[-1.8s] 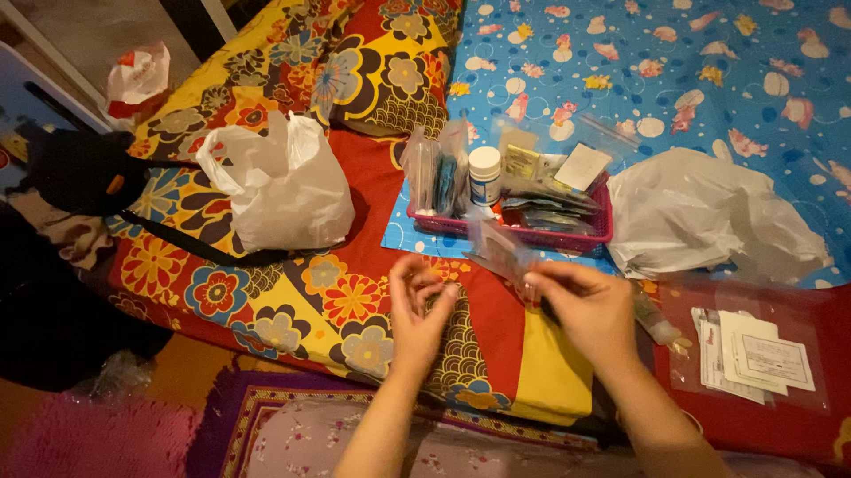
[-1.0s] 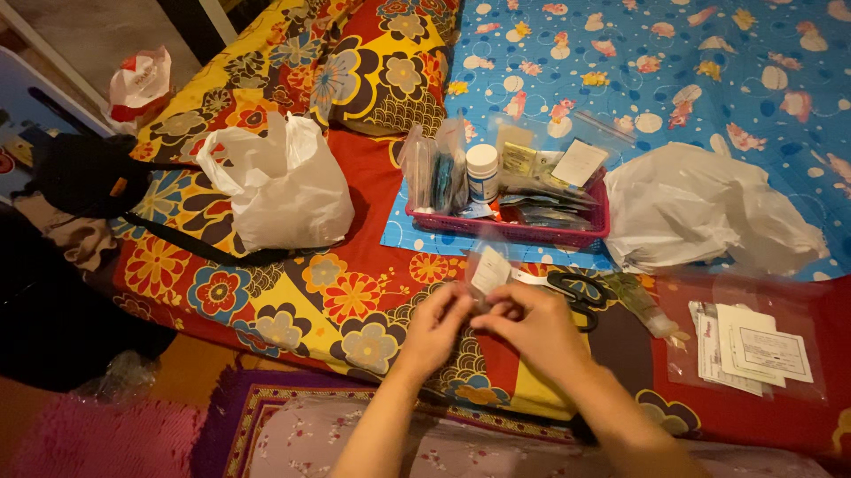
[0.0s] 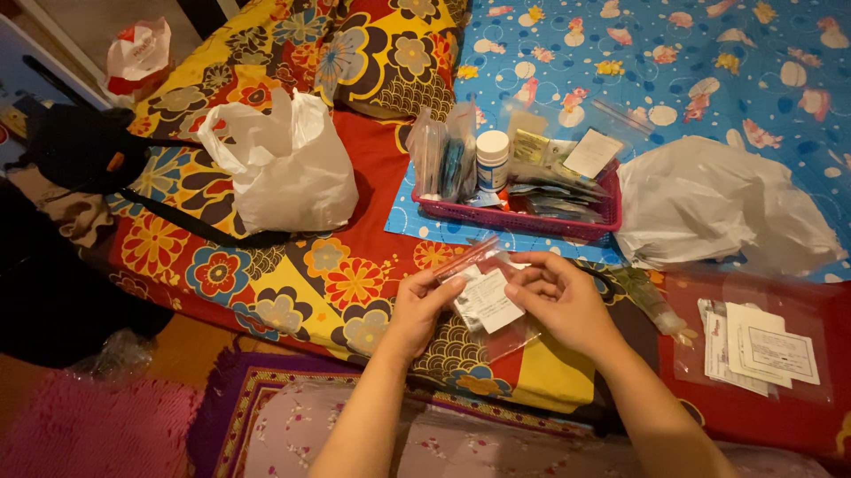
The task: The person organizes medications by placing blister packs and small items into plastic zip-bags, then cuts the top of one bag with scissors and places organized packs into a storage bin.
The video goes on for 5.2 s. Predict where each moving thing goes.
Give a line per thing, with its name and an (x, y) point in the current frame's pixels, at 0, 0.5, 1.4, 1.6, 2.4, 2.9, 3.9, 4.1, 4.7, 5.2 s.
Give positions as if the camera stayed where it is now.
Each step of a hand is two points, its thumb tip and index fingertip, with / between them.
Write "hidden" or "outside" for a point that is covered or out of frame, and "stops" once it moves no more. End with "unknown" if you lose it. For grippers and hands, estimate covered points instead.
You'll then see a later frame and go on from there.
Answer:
small clear zip bag with white label: (487, 300) (483, 318) (480, 329) (487, 314) (475, 265) (496, 260) (500, 265) (500, 268) (497, 272) (499, 275)
silver foil pill strip: (473, 296) (463, 315) (465, 322) (482, 298) hidden hidden hidden hidden hidden hidden
left hand: (459, 282)/(468, 271) (463, 286)/(471, 279) (472, 297)/(481, 291) (478, 305)/(484, 278) (509, 282)/(501, 275) (505, 283)/(503, 273) (522, 298)/(518, 277) (519, 297)/(518, 283) (524, 296)/(525, 293) (517, 295)/(522, 293)
right hand: (512, 293)/(512, 262) (508, 287)/(503, 254) (502, 297)/(496, 280) (514, 284)/(514, 266) (524, 285)/(536, 267) (537, 274)/(548, 261) (533, 280)/(548, 262) (532, 281)/(553, 269) (521, 305)/(541, 290) (529, 306)/(524, 297)

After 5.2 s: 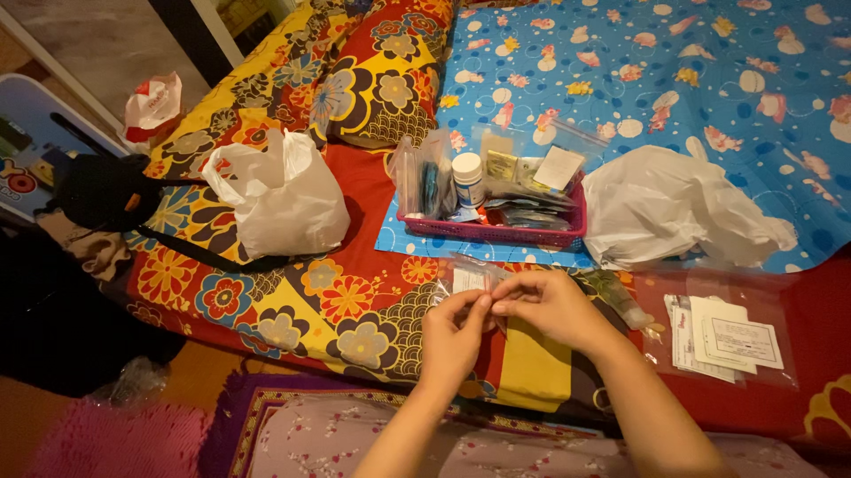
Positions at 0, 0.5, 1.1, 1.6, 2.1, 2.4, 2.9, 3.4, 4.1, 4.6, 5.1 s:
small clear zip bag with white label: (471, 281) (482, 282) (490, 299) (490, 297) (491, 299) (493, 298) (494, 299) (496, 300) (496, 297) (468, 287) (490, 294)
silver foil pill strip: hidden (484, 279) (497, 292) (501, 291) (502, 293) (502, 293) (504, 294) (505, 296) (508, 288) hidden hidden
left hand: (488, 299)/(493, 297) (448, 269)/(467, 268) (438, 268)/(458, 265) (441, 263)/(457, 264) (439, 264)/(456, 263) (439, 265)/(454, 261) (436, 268)/(454, 266) (435, 270)/(449, 267) (438, 274)/(452, 266) (449, 270)/(455, 261) (482, 279)/(486, 274)
right hand: (499, 308)/(495, 301) (506, 287)/(505, 255) (526, 300)/(523, 274) (536, 300)/(531, 279) (539, 300)/(534, 278) (542, 301)/(535, 279) (548, 298)/(541, 276) (550, 294)/(543, 274) (552, 281)/(544, 262) (532, 271)/(529, 257) (504, 297)/(495, 285)

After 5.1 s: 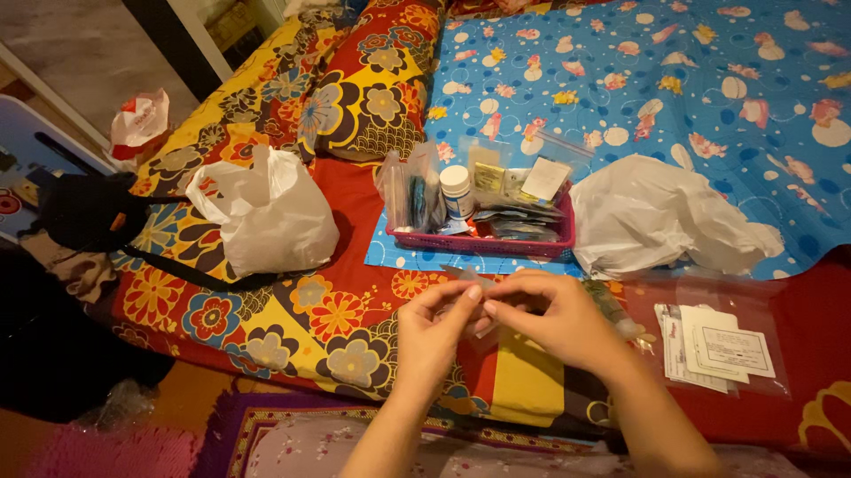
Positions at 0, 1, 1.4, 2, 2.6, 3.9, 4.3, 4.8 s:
small clear zip bag with white label: (479, 308) (494, 310) (504, 331) (508, 337) (506, 336) (502, 330) (502, 316) (503, 314)
left hand: (471, 293)/(475, 287) (475, 292)/(479, 285) (485, 304)/(485, 288) (491, 308)/(491, 290) (488, 308)/(489, 292) (488, 303)/(490, 289) (504, 302)/(493, 311) (497, 312)/(497, 306)
right hand: (493, 311)/(484, 299) (512, 300)/(498, 297) (545, 284)/(530, 277) (551, 288)/(536, 277) (553, 289)/(537, 275) (545, 297)/(528, 280) (511, 314)/(498, 290) (509, 308)/(505, 290)

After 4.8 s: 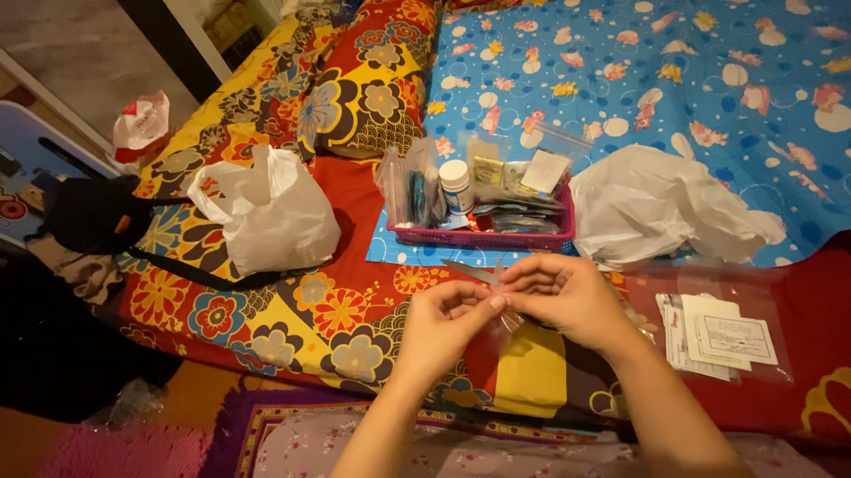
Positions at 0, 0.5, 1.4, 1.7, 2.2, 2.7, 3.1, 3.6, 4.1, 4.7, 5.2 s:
small clear zip bag with white label: (503, 305) (512, 311) (496, 291) (497, 281) (492, 276) (497, 289) (436, 275) (422, 281) stops
silver foil pill strip: hidden hidden hidden hidden (480, 275) (494, 288) (518, 248) (489, 286) (518, 291) (511, 297) (510, 301)
left hand: (496, 303)/(496, 298) (492, 301)/(497, 302) (483, 305)/(477, 311) (497, 305)/(497, 309) (520, 314)/(513, 310) (442, 279)/(449, 272) (395, 288)/(400, 284) (458, 275)/(470, 263) (499, 315)/(497, 286) (496, 298)/(495, 282) (491, 300)/(497, 286)
right hand: (508, 299)/(505, 281) (510, 304)/(505, 288) (521, 286)/(517, 276) (508, 305)/(502, 285) (508, 291)/(501, 271) (523, 298)/(505, 286) (541, 256)/(542, 260) (520, 283)/(508, 273) (528, 275)/(526, 250) (548, 253)/(534, 241) (544, 256)/(530, 242)

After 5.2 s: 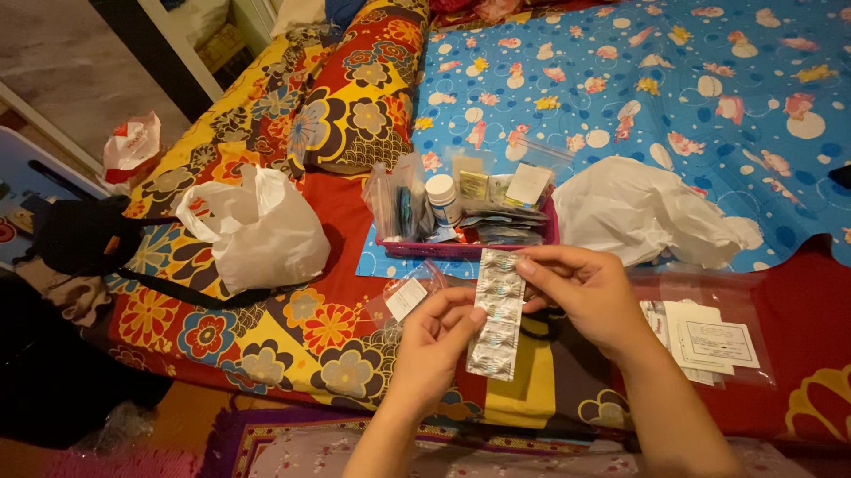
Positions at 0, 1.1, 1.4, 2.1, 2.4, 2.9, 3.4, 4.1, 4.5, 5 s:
silver foil pill strip: (497, 313) (506, 325) (505, 317) (505, 363) (504, 361) (503, 352) (502, 353) (502, 345) (501, 346) (490, 333)
left hand: (478, 314)/(484, 299) (485, 331)/(489, 298) (491, 321)/(487, 276) (494, 388)/(524, 306) (495, 390)/(510, 284) (502, 380)/(495, 278) (505, 383)/(501, 282) (509, 378)/(510, 292) (500, 382)/(509, 293) (488, 349)/(476, 285)
right hand: (529, 268)/(516, 254) (526, 272)/(513, 264) (522, 277)/(512, 265) (511, 303)/(505, 287) (520, 299)/(514, 285) (521, 294)/(514, 284) (523, 293)/(516, 283) (528, 289)/(523, 276) (526, 290)/(522, 277) (525, 295)/(517, 279)

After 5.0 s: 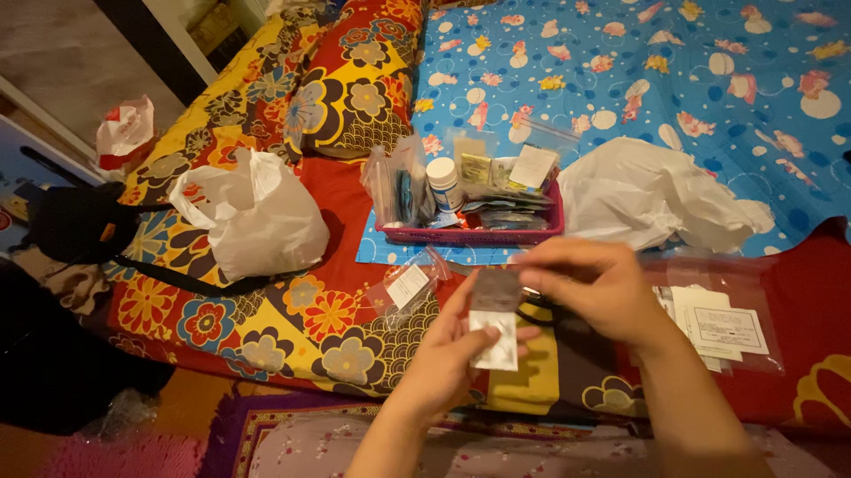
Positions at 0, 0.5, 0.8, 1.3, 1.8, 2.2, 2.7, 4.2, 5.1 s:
small clear zip bag with white label: (408, 285) (408, 285) (417, 274) (440, 284) (453, 290) (475, 301) (469, 293) (576, 325) (759, 246)
silver foil pill strip: (495, 319) (469, 341) (491, 275) (504, 254) (490, 280) (479, 292) hidden (558, 344) hidden
left hand: (492, 335)/(480, 271) (471, 323)/(444, 265) (440, 282)/(408, 238) (462, 305)/(436, 251) (478, 313)/(446, 244) (487, 330)/(472, 251) (477, 325)/(467, 252) (535, 268)/(553, 267) (581, 279)/(573, 247)
right hand: (531, 280)/(523, 264) (478, 338)/(474, 313) (503, 273)/(504, 261) (516, 254)/(523, 244) (496, 278)/(509, 260) (491, 282)/(488, 264) (471, 302)/(464, 306) (591, 272)/(585, 265) (721, 239)/(753, 225)

